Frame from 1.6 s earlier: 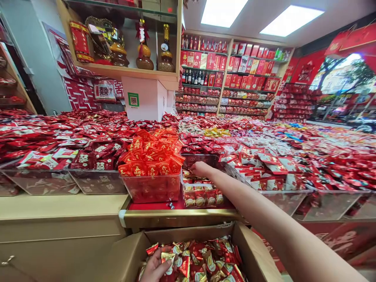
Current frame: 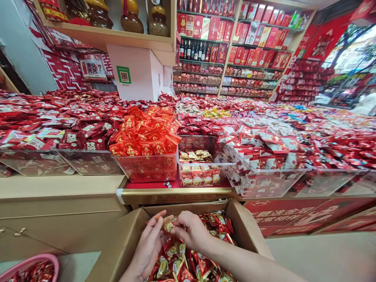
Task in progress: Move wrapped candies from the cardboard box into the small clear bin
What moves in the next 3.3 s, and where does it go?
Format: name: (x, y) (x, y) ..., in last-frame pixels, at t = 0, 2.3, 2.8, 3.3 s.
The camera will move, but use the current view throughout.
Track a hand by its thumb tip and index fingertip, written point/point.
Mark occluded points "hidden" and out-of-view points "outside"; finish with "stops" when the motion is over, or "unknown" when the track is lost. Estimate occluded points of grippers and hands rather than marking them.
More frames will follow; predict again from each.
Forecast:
right hand: (171, 231)/(174, 233) (178, 144)/(181, 145) unknown

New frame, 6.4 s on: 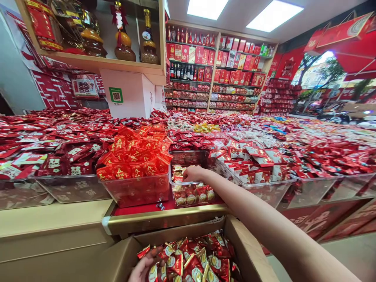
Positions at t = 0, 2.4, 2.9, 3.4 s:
red and gold wrapped candy: hidden (188, 172) (192, 160) (177, 237)
red and gold wrapped candy: hidden hidden (175, 264) (164, 244)
right hand: (184, 184)/(184, 184) (190, 177)/(188, 175) (198, 163)/(194, 162) (184, 235)/(184, 237)

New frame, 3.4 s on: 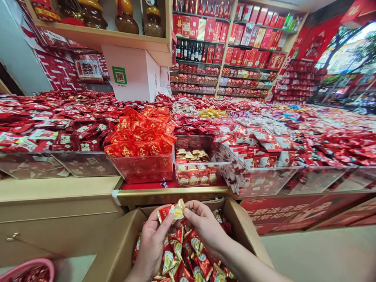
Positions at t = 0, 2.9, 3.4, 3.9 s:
right hand: (184, 207)/(184, 209) (181, 149)/(184, 152) (189, 250)/(186, 245) (189, 230)/(181, 218)

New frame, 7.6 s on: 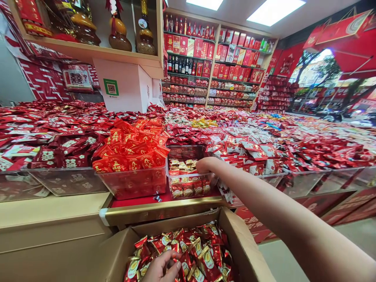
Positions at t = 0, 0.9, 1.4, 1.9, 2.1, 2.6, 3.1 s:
red and gold wrapped candy: hidden hidden hidden hidden (166, 256) (170, 248) (167, 237)

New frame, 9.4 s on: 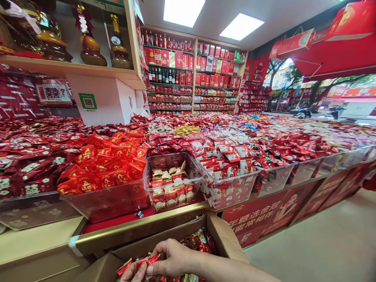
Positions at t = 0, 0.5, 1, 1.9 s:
red and gold wrapped candy: (148, 262) (148, 257) (147, 263) (137, 269)
right hand: (145, 274)/(148, 268) (146, 266)/(148, 262) (152, 249)/(152, 263) (144, 269)/(145, 266)

